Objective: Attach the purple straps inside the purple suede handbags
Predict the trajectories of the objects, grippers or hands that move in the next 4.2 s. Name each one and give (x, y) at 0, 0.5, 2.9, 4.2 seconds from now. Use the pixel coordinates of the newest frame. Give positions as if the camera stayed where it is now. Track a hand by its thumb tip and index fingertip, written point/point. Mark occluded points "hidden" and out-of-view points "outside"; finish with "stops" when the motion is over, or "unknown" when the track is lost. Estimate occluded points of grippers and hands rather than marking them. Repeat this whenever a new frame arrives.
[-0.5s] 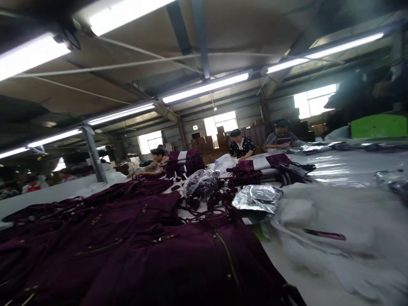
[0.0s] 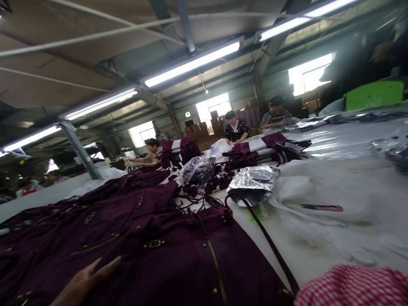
purple suede handbag with beige lining: (188, 259) (172, 256) (189, 248) (190, 251)

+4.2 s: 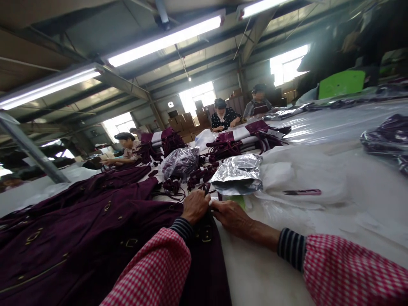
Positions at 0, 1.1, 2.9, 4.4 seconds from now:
purple suede handbag with beige lining: (169, 255) (170, 255) (130, 289) (127, 290)
left hand: (210, 197)/(206, 197) (202, 190)/(197, 197) (232, 287)/(224, 277) (157, 279)/(159, 291)
right hand: (213, 210)/(213, 213) (216, 234)/(218, 232) outside (185, 269)/(178, 278)

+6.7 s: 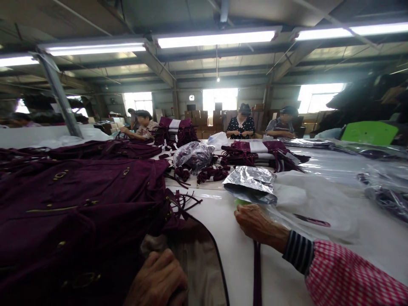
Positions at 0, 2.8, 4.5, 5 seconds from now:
purple suede handbag with beige lining: (156, 268) (141, 278) (144, 249) (145, 240)
bundled purple strap with metal clasps: hidden hidden (214, 172) (202, 175)
left hand: (181, 278)/(182, 289) (182, 290)/outside (186, 241)/(183, 244) unknown
right hand: (242, 220)/(241, 224) (186, 266)/(186, 266) (202, 221)/(196, 224) (209, 169)/(206, 167)

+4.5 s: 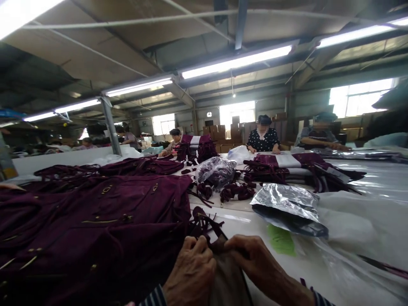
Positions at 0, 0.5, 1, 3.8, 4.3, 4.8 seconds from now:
purple suede handbag with beige lining: (172, 276) (172, 265) (172, 257) (190, 265) stops
bundled purple strap with metal clasps: (241, 192) (226, 193) (223, 191) outside stops
right hand: (232, 250)/(225, 253) (232, 186)/(229, 184) (230, 194)/(232, 194) outside (327, 291)/outside (315, 285)/(333, 301)

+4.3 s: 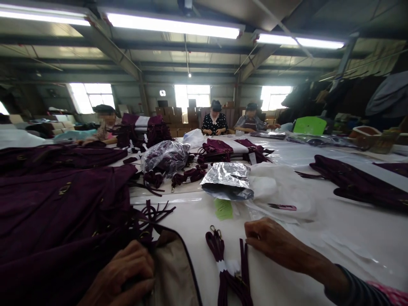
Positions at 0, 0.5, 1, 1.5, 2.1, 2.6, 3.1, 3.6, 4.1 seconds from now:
purple suede handbag with beige lining: (124, 272) (125, 270) (125, 270) (120, 278) outside outside outside stops
right hand: (250, 237)/(261, 244) (243, 236)/(252, 243) (227, 229)/(213, 223) (210, 236)/(214, 240) (196, 283)/(201, 289) outside outside outside/(176, 305) outside/(175, 305)

